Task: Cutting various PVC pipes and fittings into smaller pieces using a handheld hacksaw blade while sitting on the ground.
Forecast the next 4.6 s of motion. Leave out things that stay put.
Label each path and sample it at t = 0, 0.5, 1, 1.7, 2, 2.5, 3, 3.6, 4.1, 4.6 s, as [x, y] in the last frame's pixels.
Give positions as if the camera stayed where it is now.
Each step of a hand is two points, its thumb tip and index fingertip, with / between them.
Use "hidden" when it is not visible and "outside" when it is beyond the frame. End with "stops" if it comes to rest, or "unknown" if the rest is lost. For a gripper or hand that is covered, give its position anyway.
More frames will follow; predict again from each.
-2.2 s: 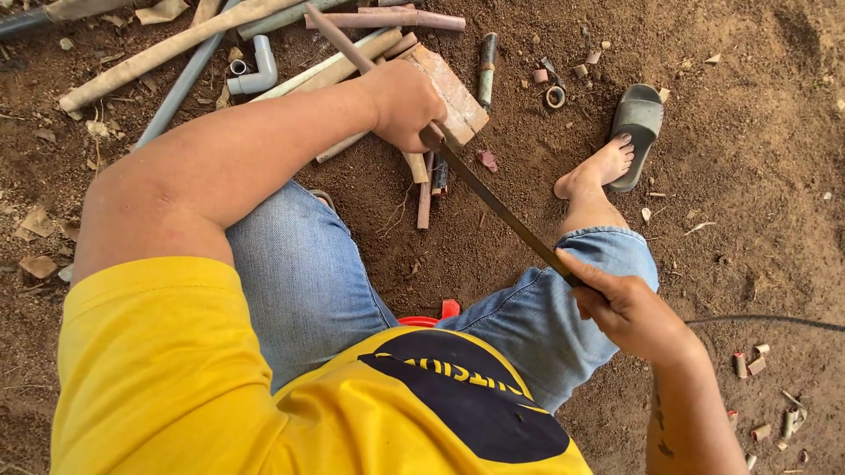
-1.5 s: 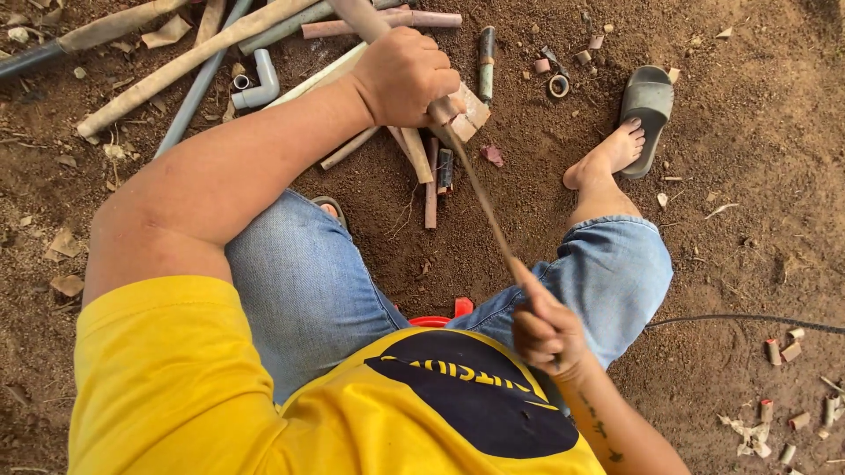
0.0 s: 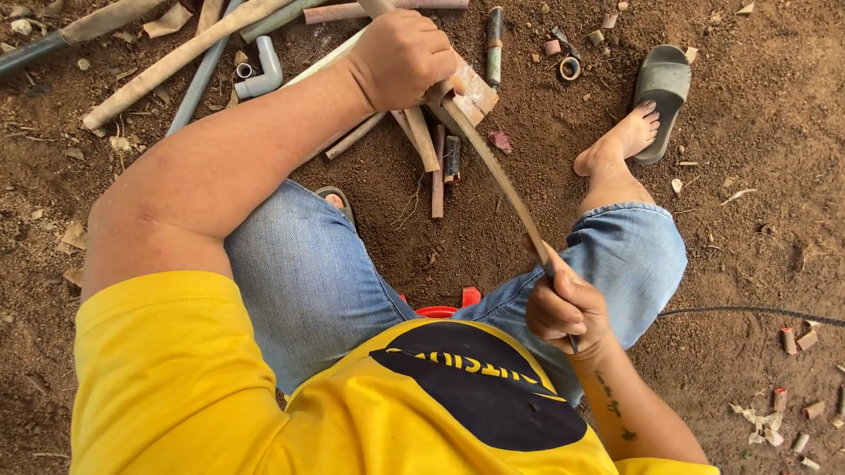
hacksaw blade: [515, 205] [530, 219] [494, 179] [532, 178] [551, 154] [552, 155] [638, 99] [448, 58] [433, 50] [439, 51]
dusty pinkish-brown PVC pipe: [393, 29] [342, 14] [349, 15] [347, 46] [368, 47] [365, 45] [308, 16] [328, 54] [322, 49] [317, 48]
left hand: [469, 76]/[439, 73] [416, 53]/[406, 57] [417, 58]/[401, 68] [437, 103]/[435, 81] [466, 103]/[455, 68] [472, 93]/[447, 70] [398, 23]/outside [409, 21]/[399, 23] [388, 14]/[374, 35] [406, 27]/[386, 39]
right hand: [562, 271]/[528, 239] [550, 227]/[511, 207] [534, 244]/[514, 210] [582, 253]/[564, 208] [606, 236]/[587, 191] [614, 236]/[582, 198] [644, 182]/[627, 165] [486, 170]/[485, 114] [478, 182]/[475, 120] [479, 173]/[475, 118]

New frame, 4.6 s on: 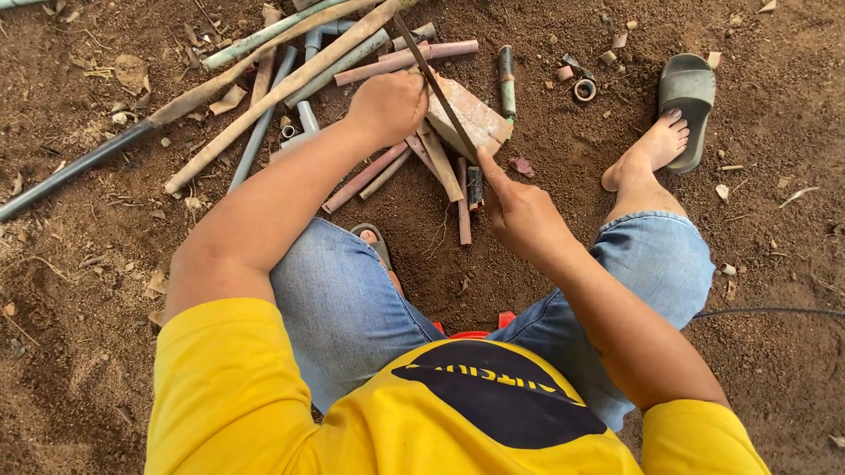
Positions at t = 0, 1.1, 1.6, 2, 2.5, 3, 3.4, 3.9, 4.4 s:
dusty pinkish-brown PVC pipe: [354, 119] [382, 123] [371, 115] [363, 120] [369, 110] [376, 109] stops
left hand: [422, 88]/[409, 100] [445, 100]/[428, 108] [427, 93]/[413, 107] [405, 89]/[409, 67] [418, 77]/[410, 84] [418, 79]/[400, 85] [420, 80]/[405, 84] [419, 76]/[405, 84] [422, 73]/[410, 83]

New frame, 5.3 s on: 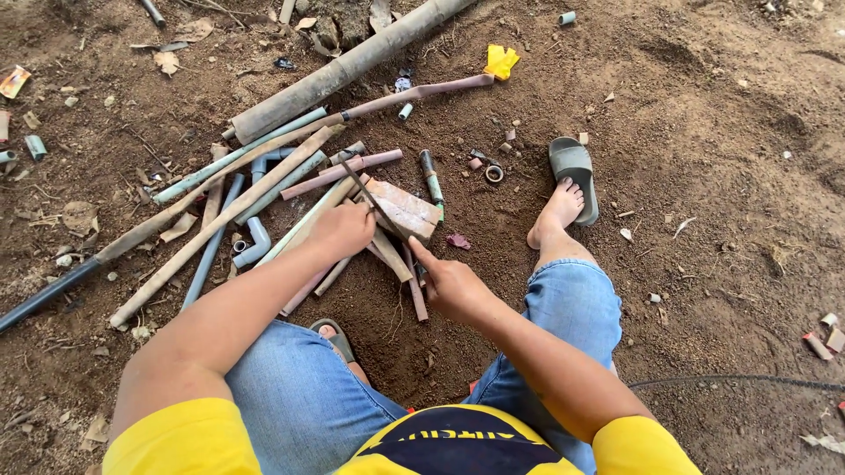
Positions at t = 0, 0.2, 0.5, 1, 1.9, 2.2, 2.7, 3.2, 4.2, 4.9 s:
dusty pinkish-brown PVC pipe: [326, 251] [310, 233] [322, 242] [314, 233] [308, 221] [309, 222] [294, 232] [315, 235] [327, 234] [330, 241]
left hand: [368, 217]/[363, 223] [348, 202]/[340, 214] [363, 208]/[355, 215] [352, 208]/[343, 213] [343, 190]/[338, 193] [337, 179]/[337, 187] [347, 189]/[341, 189] [343, 195]/[342, 205] [359, 200]/[355, 208] [367, 211]/[361, 221]
right hand: [428, 280]/[410, 238] [431, 285]/[411, 239] [430, 282]/[415, 235] [430, 285]/[414, 237] [442, 269]/[427, 229] [442, 279]/[434, 234] [447, 278]/[428, 237] [447, 282]/[425, 243] [438, 274]/[420, 235] [432, 275]/[415, 239]

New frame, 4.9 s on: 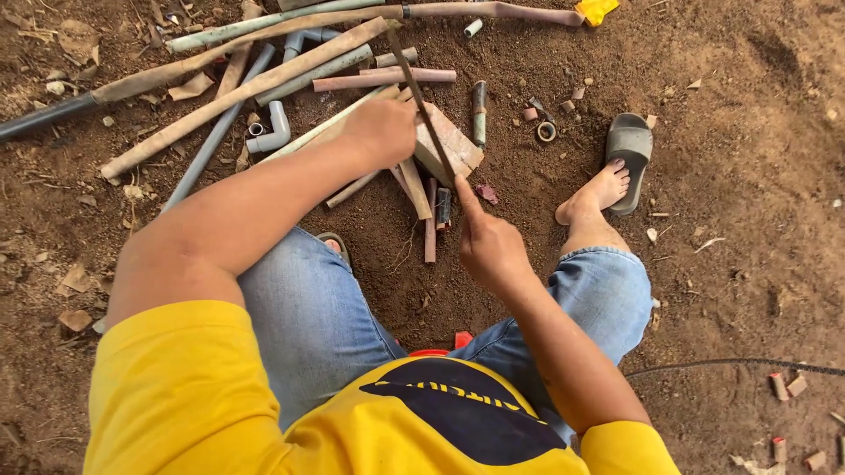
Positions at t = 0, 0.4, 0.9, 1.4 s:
hacksaw blade: [426, 119] [422, 129] [433, 124] [445, 141]
dusty pinkish-brown PVC pipe: [362, 142] [351, 133] [373, 121] [350, 135]
left hand: [414, 122]/[401, 131] [395, 113]/[383, 119] [407, 112]/[394, 120] [400, 116]/[411, 105]
right hand: [470, 219]/[464, 175] [469, 227]/[461, 180] [477, 222]/[467, 172] [481, 241]/[474, 190]

